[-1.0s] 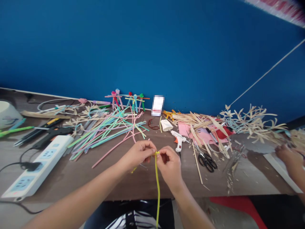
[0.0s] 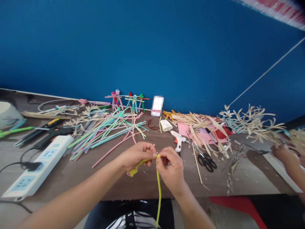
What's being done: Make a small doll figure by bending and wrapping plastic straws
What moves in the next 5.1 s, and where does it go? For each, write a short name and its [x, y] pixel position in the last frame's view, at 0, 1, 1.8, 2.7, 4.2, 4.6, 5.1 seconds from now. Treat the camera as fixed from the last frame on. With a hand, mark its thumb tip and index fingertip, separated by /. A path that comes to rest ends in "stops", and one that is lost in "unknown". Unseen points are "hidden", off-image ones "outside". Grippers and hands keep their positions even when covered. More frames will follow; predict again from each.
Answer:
yellow and pink pipe-cleaner doll: [157, 156] [159, 155] [159, 157] [161, 151] [159, 158] [157, 152] [157, 151]
left hand: [160, 156]/[155, 156] [160, 156]/[159, 153] [159, 158]/[158, 153] [158, 153]/[162, 153] [155, 157]/[157, 161] [154, 152]/[155, 155] [155, 151]/[159, 153]
right hand: [160, 158]/[157, 160] [160, 156]/[160, 159] [161, 158]/[160, 161] [163, 152]/[162, 153] [159, 155]/[161, 160] [156, 157]/[155, 164] [158, 155]/[157, 162]

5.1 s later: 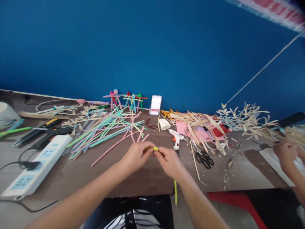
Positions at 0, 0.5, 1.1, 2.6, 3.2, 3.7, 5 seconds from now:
left hand: [153, 149]/[157, 151] [151, 149]/[154, 152] [152, 152]/[152, 156] [152, 150]/[157, 149] [150, 147]/[152, 149] [152, 152]/[152, 155] [148, 149]/[148, 152]
right hand: [156, 153]/[155, 160] [157, 156]/[154, 158] [158, 151]/[157, 152] [156, 146]/[155, 150] [153, 154]/[152, 153] [156, 149]/[156, 151] [151, 149]/[151, 151]

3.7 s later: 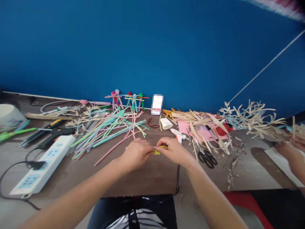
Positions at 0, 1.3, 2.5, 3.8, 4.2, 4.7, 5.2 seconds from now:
yellow and pink pipe-cleaner doll: [156, 151] [152, 147] [152, 153] [150, 151] [153, 155] [149, 150] [152, 152]
left hand: [154, 152]/[153, 155] [150, 148]/[150, 151] [151, 156]/[151, 159] [146, 151]/[145, 155] [149, 156]/[151, 158] [145, 150]/[145, 153] [148, 153]/[149, 155]
right hand: [158, 149]/[157, 150] [152, 149]/[153, 150] [153, 147]/[153, 148] [155, 157]/[153, 157] [153, 151]/[153, 152] [152, 159]/[151, 161] [151, 148]/[152, 151]

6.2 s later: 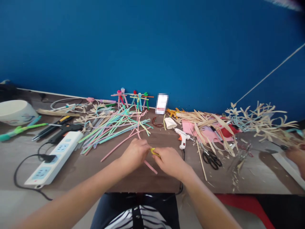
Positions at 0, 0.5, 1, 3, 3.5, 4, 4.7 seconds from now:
yellow and pink pipe-cleaner doll: [152, 151] [152, 146] [152, 149] [166, 147] [170, 146] [165, 152] [156, 149]
right hand: [155, 155]/[155, 159] [153, 148]/[153, 150] [156, 158]/[154, 158] [173, 142]/[170, 144] [178, 141]/[175, 142] [174, 147]/[171, 146] [166, 149]/[162, 147]

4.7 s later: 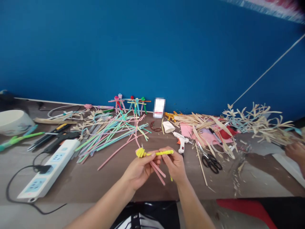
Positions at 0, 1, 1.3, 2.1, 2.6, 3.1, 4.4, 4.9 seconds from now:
yellow and pink pipe-cleaner doll: [153, 155] [146, 155] [146, 156] [142, 156] [144, 156] [144, 160] [142, 155] [142, 156]
left hand: [157, 155]/[158, 152] [149, 154]/[149, 154] [148, 157]/[149, 157] [148, 157]/[145, 156] [147, 156]/[146, 155] [149, 163]/[148, 160] [147, 157]/[145, 154] [144, 157]/[145, 154]
right hand: [163, 155]/[159, 152] [155, 163]/[153, 168] [156, 164]/[154, 164] [152, 158]/[153, 163] [152, 167]/[150, 168] [151, 158]/[152, 161] [147, 158]/[147, 164] [150, 165]/[149, 168]

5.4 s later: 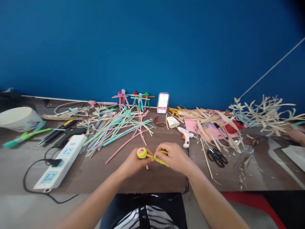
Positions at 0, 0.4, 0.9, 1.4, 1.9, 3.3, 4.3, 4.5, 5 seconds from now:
yellow and pink pipe-cleaner doll: [150, 156] [147, 150] [148, 151] [149, 150] [149, 153] [151, 158] [150, 150] [150, 151] [153, 156]
left hand: [154, 159]/[153, 158] [152, 151]/[150, 150] [149, 150]/[149, 152] [151, 150]/[150, 152] [151, 154]/[153, 156] [154, 160]/[153, 160] [149, 149]/[149, 150] [151, 151]/[151, 152] [153, 156]/[154, 156]
right hand: [158, 153]/[157, 156] [153, 152]/[153, 158] [158, 156]/[154, 158] [152, 156]/[150, 164] [157, 159]/[157, 161] [156, 152]/[158, 154] [152, 161]/[151, 165] [154, 159]/[154, 162] [156, 150]/[158, 156]

